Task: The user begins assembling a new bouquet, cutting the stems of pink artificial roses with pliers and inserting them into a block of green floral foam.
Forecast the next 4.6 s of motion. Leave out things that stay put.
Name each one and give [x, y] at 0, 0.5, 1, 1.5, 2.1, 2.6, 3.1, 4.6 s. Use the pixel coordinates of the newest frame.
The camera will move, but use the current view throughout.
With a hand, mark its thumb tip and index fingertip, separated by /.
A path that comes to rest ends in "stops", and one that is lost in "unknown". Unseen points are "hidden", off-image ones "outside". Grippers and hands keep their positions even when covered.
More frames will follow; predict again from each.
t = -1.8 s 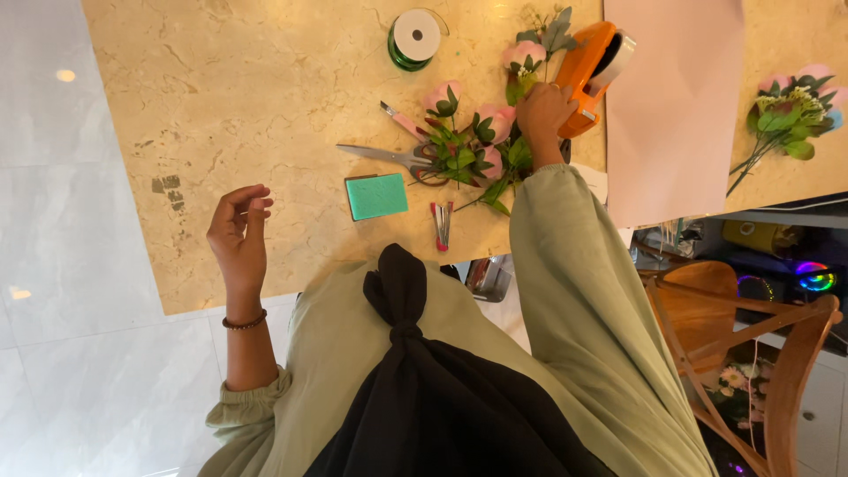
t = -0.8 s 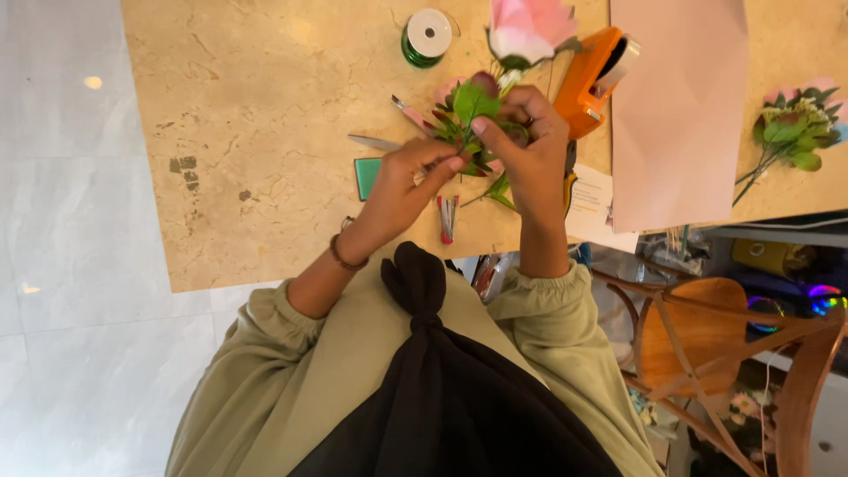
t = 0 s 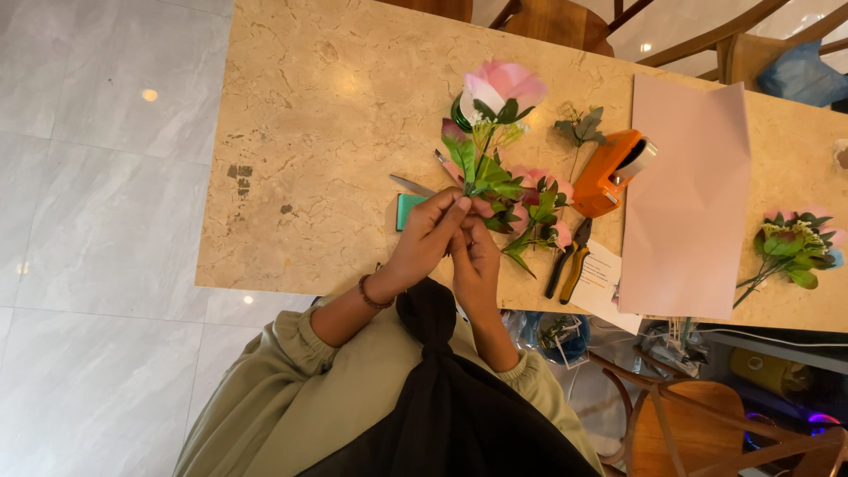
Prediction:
pink artificial rose with leaves: [490, 127] [443, 123] [411, 119] [401, 130] [392, 135] [457, 199] [436, 169] [461, 185]
left hand: [467, 202]/[479, 226] [435, 201]/[459, 208] [418, 186]/[440, 191] [407, 184]/[430, 187] [403, 188]/[424, 190] [433, 226]/[431, 252] [429, 211]/[446, 230] [438, 223]/[449, 243]
right hand: [460, 234]/[443, 230] [437, 242]/[425, 239] [419, 240]/[407, 247] [413, 249]/[399, 255] [409, 251]/[395, 253] [444, 243]/[435, 229] [461, 235]/[454, 227] [482, 225]/[475, 222]

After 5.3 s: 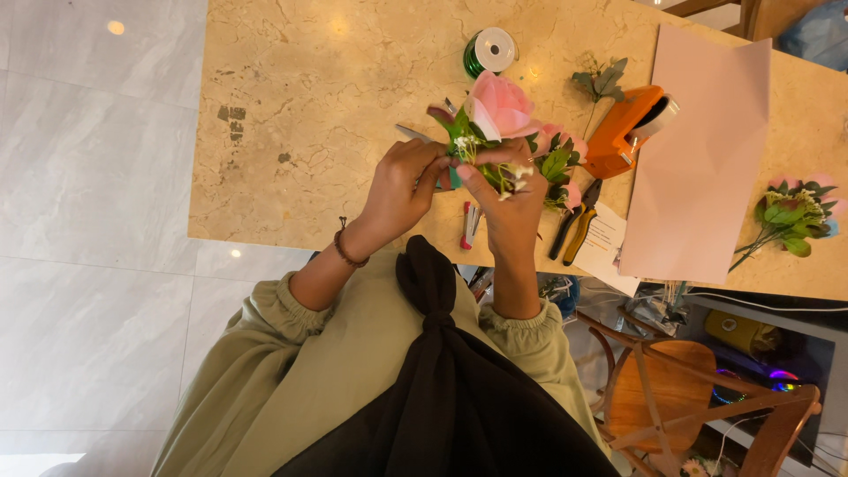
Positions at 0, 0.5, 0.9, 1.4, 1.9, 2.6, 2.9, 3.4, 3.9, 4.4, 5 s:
pink artificial rose with leaves: [488, 130] [490, 130] [491, 134] [489, 133] [493, 134] [497, 140] [503, 157] [508, 173] [515, 187] [488, 120] [483, 111]
left hand: [447, 165]/[451, 179] [454, 168]/[466, 188] [452, 169]/[460, 191] [455, 169]/[464, 189] [453, 171]/[465, 189] [459, 175]/[467, 195] [463, 182]/[468, 206] [462, 195]/[467, 222] [468, 207]/[463, 227] [455, 163]/[462, 182] [470, 159]/[478, 170]
right hand: [461, 171]/[476, 159] [487, 185]/[489, 182] [480, 178]/[480, 177] [472, 188]/[490, 180] [501, 169]/[522, 158] [521, 166]/[535, 157] [532, 169]/[533, 158] [519, 164]/[514, 160] [516, 137]/[510, 134] [571, 150]/[554, 146] [446, 192]/[450, 184]

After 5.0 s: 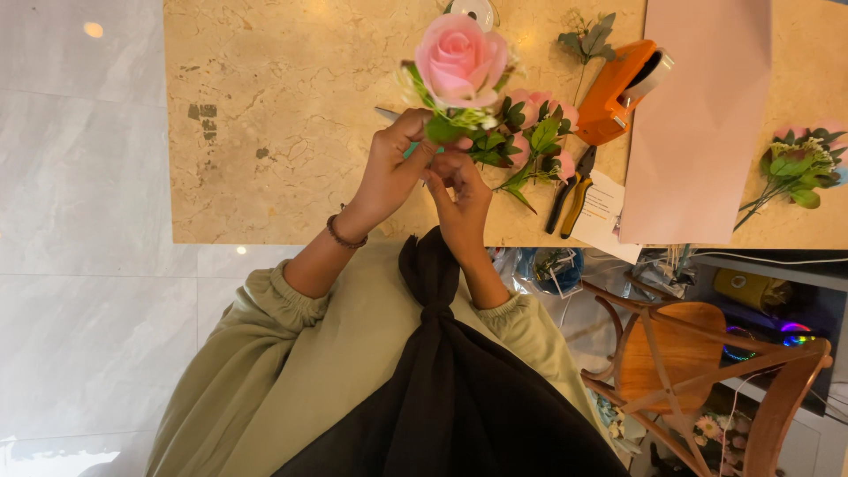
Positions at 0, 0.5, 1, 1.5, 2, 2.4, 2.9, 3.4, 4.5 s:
pink artificial rose with leaves: [457, 85] [485, 121] [569, 92] [538, 96] [532, 99] [521, 99] [513, 96] [513, 99] [520, 108]
left hand: [446, 138]/[456, 149] [464, 166]/[464, 158] [415, 184]/[388, 110] [417, 193]/[397, 119] [411, 188]/[402, 133] [411, 186]/[402, 134] [410, 185]/[402, 135] [408, 191]/[399, 134] [411, 185]/[406, 133]
right hand: [428, 174]/[431, 166] [447, 183]/[446, 185] [480, 127]/[477, 128] [461, 131]/[453, 133] [457, 138]/[453, 137] [454, 142]/[451, 143] [443, 140]/[440, 140] [451, 140]/[454, 129] [448, 145]/[447, 137]

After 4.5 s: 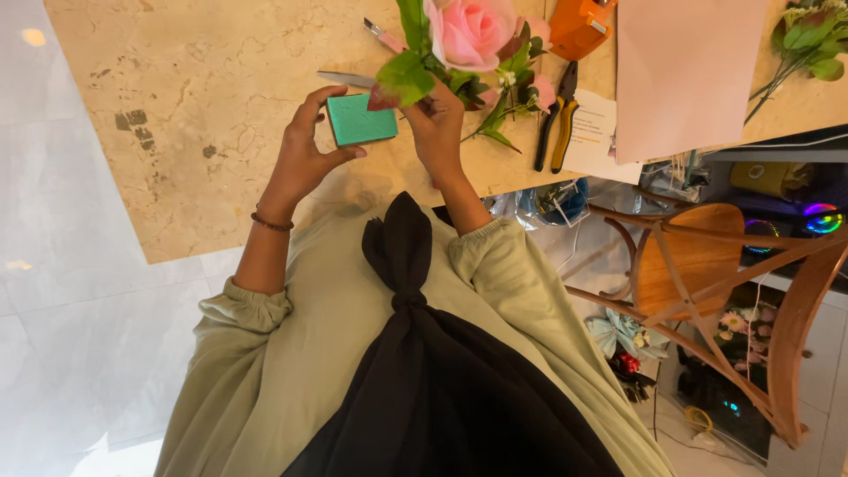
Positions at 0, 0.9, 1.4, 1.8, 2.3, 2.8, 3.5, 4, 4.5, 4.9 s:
pink artificial rose with leaves: [445, 48] [452, 30] stops
pink artificial rose with leaves: [519, 56] [549, 45] outside [254, 36] [258, 38] [233, 49] [228, 36] [228, 37] [206, 16] [216, 22]
left hand: [367, 154]/[347, 96] [370, 163]/[328, 79] [323, 124]/[353, 106] [335, 143]/[398, 146] [338, 148]/[386, 159] [313, 149]/[372, 161] [325, 143]/[378, 152] [330, 140]/[371, 145] [281, 131]/[323, 131] [291, 121]/[322, 115]
right hand: [398, 99]/[395, 90] [515, 104]/[506, 112] [529, 119]/[509, 121] [360, 175]/[357, 188] [355, 191]/[356, 204] [351, 207]/[344, 207] [374, 188]/[360, 194] [352, 163]/[336, 130] [320, 161]/[327, 173] [324, 169]/[337, 181]

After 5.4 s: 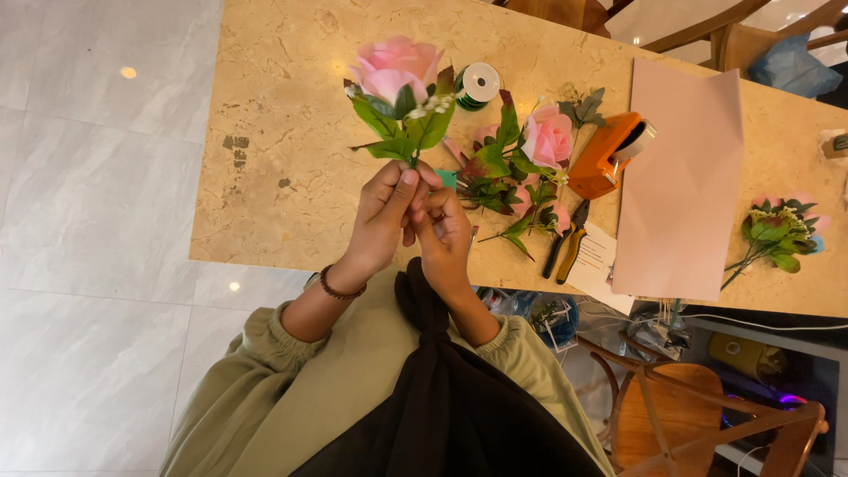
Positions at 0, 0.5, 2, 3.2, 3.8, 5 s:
pink artificial rose with leaves: [527, 144] [527, 144] [526, 177] [521, 164] stops
pink artificial rose with leaves: [401, 103] [412, 109] [371, 126] stops
green floral foam block: [445, 178] [445, 178] [421, 188] stops
left hand: [408, 176]/[437, 185] [429, 194]/[441, 185] [393, 153]/[404, 155] [389, 152]/[398, 159] [389, 165]/[386, 182] [399, 172]/[404, 169]
right hand: [418, 212]/[416, 221] [434, 201]/[433, 206] [440, 208]/[438, 193] [441, 204]/[432, 190] [441, 205]/[436, 182] [461, 193]/[456, 194]

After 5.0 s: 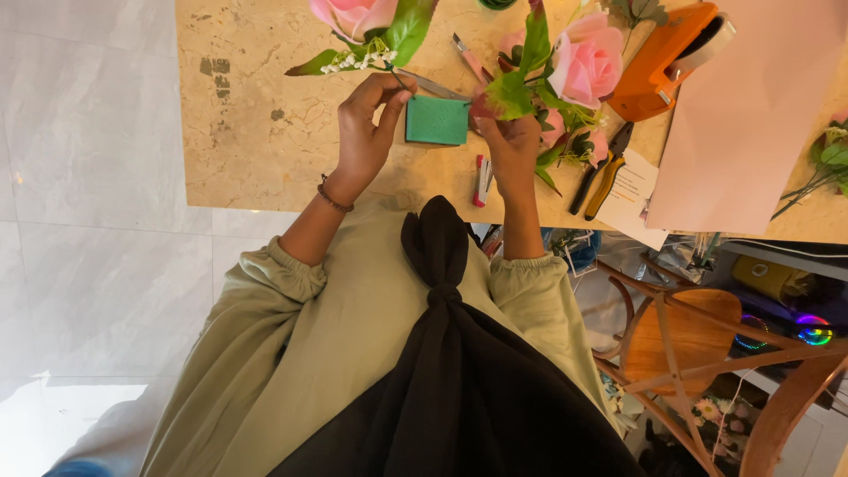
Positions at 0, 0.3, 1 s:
pink artificial rose with leaves: [556, 74] [553, 74] [557, 30]
left hand: [406, 99]/[412, 94] [421, 114]/[416, 99] [441, 130]/[426, 93]
right hand: [482, 121]/[475, 123] [474, 119]/[473, 121] [471, 89]/[466, 91]

